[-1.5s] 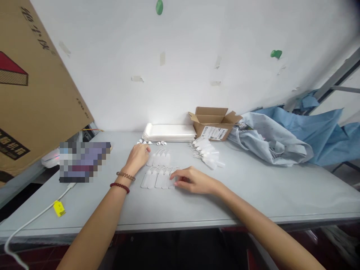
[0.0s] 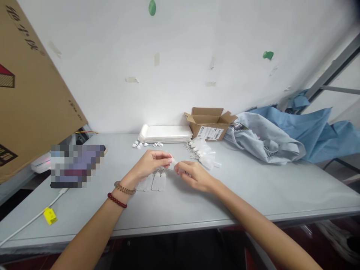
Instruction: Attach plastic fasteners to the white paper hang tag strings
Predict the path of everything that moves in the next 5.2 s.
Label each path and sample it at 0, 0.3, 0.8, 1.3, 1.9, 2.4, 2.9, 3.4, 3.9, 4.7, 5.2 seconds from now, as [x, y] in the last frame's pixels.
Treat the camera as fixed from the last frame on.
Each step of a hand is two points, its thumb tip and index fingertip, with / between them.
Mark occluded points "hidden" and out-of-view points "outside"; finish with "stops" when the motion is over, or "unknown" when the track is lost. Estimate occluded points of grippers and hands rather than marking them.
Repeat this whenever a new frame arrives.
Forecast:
white hang tag with string: [174, 164] [177, 163] [177, 162] [177, 162] [178, 162] [177, 162] [179, 162] stops
left hand: [173, 161]/[174, 160] [172, 161]/[173, 162] [174, 158]/[173, 160] [174, 160]/[174, 159] [174, 158]/[175, 163] [174, 157]/[172, 167] [176, 158]/[173, 169] [176, 157]/[172, 168] [178, 161]/[179, 165] [177, 156]/[175, 168] [178, 161]/[175, 171]
right hand: [183, 174]/[177, 174] [183, 164]/[182, 162] [182, 161]/[181, 160] [182, 160]/[182, 159] [183, 159]/[182, 159] [181, 159]/[181, 161] [182, 156]/[184, 160] [180, 163]/[182, 162] [183, 158]/[186, 164] [181, 160]/[180, 159] [181, 159]/[184, 167]

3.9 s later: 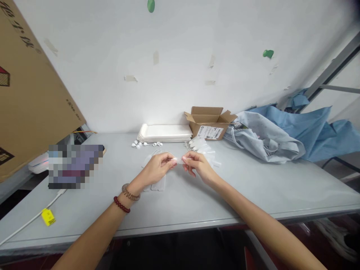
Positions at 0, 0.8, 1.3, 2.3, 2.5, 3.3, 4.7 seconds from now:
white hang tag with string: [181, 160] [181, 159] [181, 160] [199, 140] [201, 141] [198, 143] hidden
white hang tag with string: [161, 184] [161, 184] [161, 184] [161, 184] [161, 184] [161, 184] [172, 163]
small white plastic fastener: [175, 160] [175, 159] [175, 161] [192, 137] hidden hidden hidden
small white plastic fastener: hidden hidden hidden hidden hidden [143, 146] [170, 156]
left hand: [177, 161]/[178, 165] [176, 156]/[174, 168] [178, 161]/[174, 171] [138, 149]/[142, 145] [140, 149]/[144, 147] [143, 150]/[146, 146] [172, 158]/[173, 154]
right hand: [183, 158]/[185, 163] [180, 160]/[179, 159] [181, 158]/[183, 167] [203, 142]/[199, 136] [207, 143]/[202, 137] [200, 146]/[196, 143] [176, 173]/[170, 176]

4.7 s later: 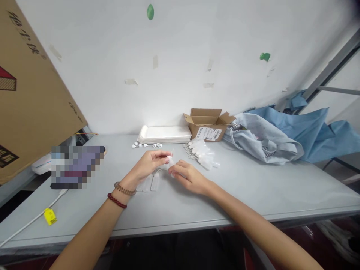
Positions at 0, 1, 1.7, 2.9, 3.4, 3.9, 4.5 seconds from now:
white hang tag with string: [171, 164] [175, 162] [175, 163] [177, 162] stops
left hand: [171, 159]/[172, 156] [171, 159]/[172, 161] [172, 157]/[171, 164] [175, 160]/[175, 163] [172, 155]/[169, 166] [175, 161]/[175, 162] [175, 158]/[172, 170]
right hand: [175, 174]/[169, 177] [179, 160]/[180, 160] [179, 159]/[180, 161] [181, 157]/[183, 161] [176, 164]/[180, 159] [181, 157]/[183, 164] [181, 158]/[181, 164]

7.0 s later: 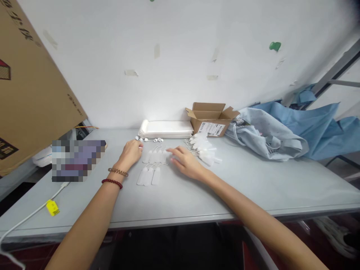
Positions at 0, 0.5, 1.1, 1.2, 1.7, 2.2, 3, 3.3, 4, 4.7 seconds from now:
white hang tag with string: [164, 156] [166, 155] [175, 150] [176, 148] [170, 155] [172, 152] [177, 155] stops
small white plastic fastener: [141, 146] [151, 142] [158, 142] [160, 143] [166, 149] [167, 148] [170, 152] stops
left hand: [141, 148]/[144, 148] [151, 143]/[154, 142] [162, 144]/[160, 142] [163, 145]/[161, 142] [167, 147]/[167, 144] [170, 150]/[168, 147] [172, 154]/[171, 150] [172, 151]/[173, 157] [174, 155]/[173, 157] [172, 150]/[170, 160]
right hand: [174, 158]/[168, 151] [169, 164]/[165, 160] [176, 158]/[173, 157] [177, 157]/[174, 157] [175, 166]/[170, 166] [182, 163]/[177, 165] [187, 156]/[186, 154] [187, 156]/[186, 154] [187, 155]/[186, 154] [180, 155]/[178, 152]

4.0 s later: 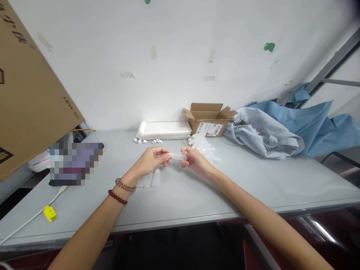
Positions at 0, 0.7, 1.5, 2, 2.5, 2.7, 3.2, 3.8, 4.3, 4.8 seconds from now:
white hang tag with string: [177, 157] [175, 155] [178, 153] [178, 155] [178, 154] [178, 155] [179, 155] [197, 133] [197, 136] hidden
small white plastic fastener: [170, 155] [169, 155] [172, 152] [172, 154] [172, 153] [172, 155] [173, 155] [190, 129] hidden hidden
left hand: [173, 156]/[172, 158] [171, 151]/[169, 161] [174, 154]/[174, 157] [175, 157]/[174, 160] [174, 152]/[173, 162] [174, 153]/[172, 163] [175, 155]/[172, 165] [137, 145]/[139, 140] [136, 147]/[139, 142] [136, 152]/[140, 147]
right hand: [186, 156]/[185, 154] [179, 156]/[177, 153] [182, 152]/[180, 154] [182, 152]/[184, 158] [183, 151]/[184, 159] [182, 152]/[186, 162] [182, 150]/[185, 161] [201, 135]/[198, 129] [203, 135]/[199, 131] [192, 142]/[189, 138]

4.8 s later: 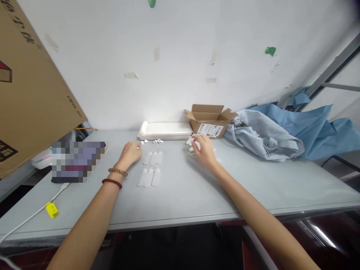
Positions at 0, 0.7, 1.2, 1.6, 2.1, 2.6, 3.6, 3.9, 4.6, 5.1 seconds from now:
white hang tag with string: [156, 178] [163, 174] [168, 161] [170, 159] [171, 159] [172, 160] [173, 159] [173, 158] [175, 156] [176, 156]
small white plastic fastener: [140, 148] [147, 145] [161, 144] [168, 151] [169, 151] [169, 150] [169, 149] [170, 148] [171, 150] [172, 151]
left hand: [138, 151]/[141, 147] [150, 145]/[149, 147] [164, 146]/[162, 148] [171, 152]/[171, 153] [169, 152]/[171, 149] [170, 152]/[172, 150] [170, 151]/[171, 148] stops
right hand: [193, 143]/[190, 139] [161, 187]/[159, 181] [168, 173]/[166, 171] [174, 170]/[170, 170] [175, 163]/[176, 163] [175, 162]/[179, 162] [176, 160]/[181, 160] [177, 158]/[180, 158] [177, 155]/[179, 161] [179, 152]/[178, 163]

